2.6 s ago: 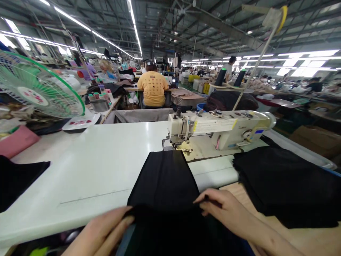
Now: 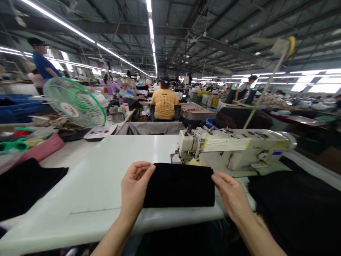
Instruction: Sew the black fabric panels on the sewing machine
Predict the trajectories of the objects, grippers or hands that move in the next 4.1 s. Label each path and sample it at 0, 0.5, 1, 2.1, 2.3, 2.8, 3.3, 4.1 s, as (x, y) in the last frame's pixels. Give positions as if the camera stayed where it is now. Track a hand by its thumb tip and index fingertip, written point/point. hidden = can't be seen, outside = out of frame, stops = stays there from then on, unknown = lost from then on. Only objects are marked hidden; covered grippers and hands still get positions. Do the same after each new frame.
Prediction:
black fabric panel: (180, 186) (175, 187) (152, 179) (165, 204) (163, 201) (164, 199) (164, 183) (162, 153)
right hand: (212, 176)/(212, 173) (216, 173)/(216, 174) (204, 205)/(201, 188) (202, 208)/(197, 210) (198, 215)/(192, 215) (195, 215)/(192, 216) (193, 206)/(192, 209) (188, 178)/(185, 177)

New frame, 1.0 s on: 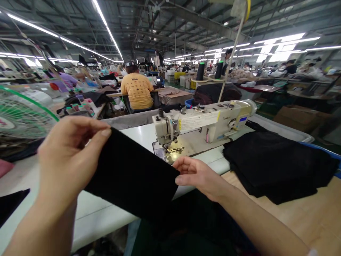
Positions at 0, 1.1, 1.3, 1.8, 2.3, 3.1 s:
black fabric panel: (133, 174) (156, 191) (154, 189) (154, 187) (151, 174) (143, 146)
right hand: (176, 184)/(175, 169) (185, 184)/(181, 188) (182, 191)/(177, 193) (179, 192)/(177, 194) (177, 185)/(177, 188) (171, 162)/(168, 162)

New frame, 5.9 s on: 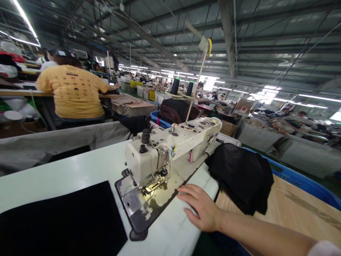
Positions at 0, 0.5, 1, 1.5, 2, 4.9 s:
right hand: (188, 213)/(177, 199) (187, 213)/(178, 200) (192, 213)/(184, 206) outside (208, 252)/outside (189, 210)/(185, 200)

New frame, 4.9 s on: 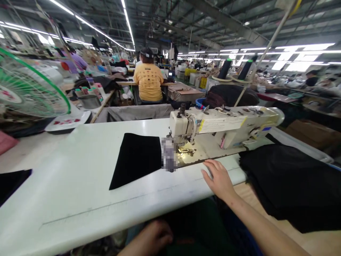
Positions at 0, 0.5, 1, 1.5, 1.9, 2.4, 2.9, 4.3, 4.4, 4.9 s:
black fabric panel: (137, 157) (138, 155) (146, 164) (154, 187) (160, 186) (160, 184) (159, 165) (151, 158) (152, 163) (146, 157)
left hand: (175, 253)/(175, 254) (160, 170)/(158, 177) (165, 180)/(166, 185) (175, 163)/(178, 158) (178, 161)/(180, 155) (177, 166)/(182, 160) (182, 191)/(187, 181) (168, 156)/(170, 155) (167, 149)/(170, 144) (173, 156)/(174, 148)
right hand: (203, 170)/(203, 164) (206, 171)/(204, 166) (186, 188)/(181, 179) (190, 195)/(186, 199) (194, 193)/(191, 196) (194, 197)/(191, 199) (191, 187)/(186, 183) (181, 175)/(176, 167) (180, 174)/(175, 168) (183, 171)/(178, 166)

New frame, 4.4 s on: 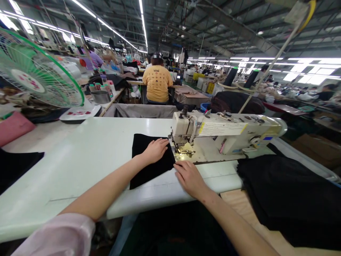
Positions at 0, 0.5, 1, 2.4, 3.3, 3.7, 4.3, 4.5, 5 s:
black fabric panel: (151, 159) (149, 152) (150, 115) hidden hidden hidden hidden hidden hidden
black fabric panel: (293, 193) (293, 193) (306, 190) (234, 196) (173, 165) (167, 189) (165, 176) (165, 186) (176, 181)
left hand: (166, 148)/(170, 144) (171, 154)/(173, 147) (155, 143)/(160, 138) (217, 175)/(200, 172) unknown
right hand: (176, 172)/(172, 166) (179, 170)/(175, 164) (254, 164)/(251, 163) (281, 185)/(234, 180) (278, 190)/(261, 176) (205, 206)/(199, 203) (183, 162)/(184, 162) (188, 167)/(189, 163) (208, 165)/(204, 160)

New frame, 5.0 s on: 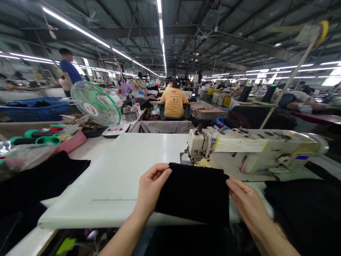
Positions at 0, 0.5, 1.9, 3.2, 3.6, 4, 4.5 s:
black fabric panel: (194, 193) (196, 191) (167, 199) (177, 192) (177, 178) (176, 160) (174, 149)
left hand: (171, 170)/(169, 169) (171, 167)/(168, 169) (172, 148)/(172, 147) (191, 165)/(192, 163) (195, 215)/(205, 208) (194, 184)/(197, 179) (191, 168)/(193, 162)
right hand: (226, 181)/(223, 175) (230, 180)/(231, 176) (203, 219)/(209, 211) (208, 214)/(199, 210) (208, 210)/(197, 203) (201, 181)/(193, 177) (201, 180)/(196, 176)

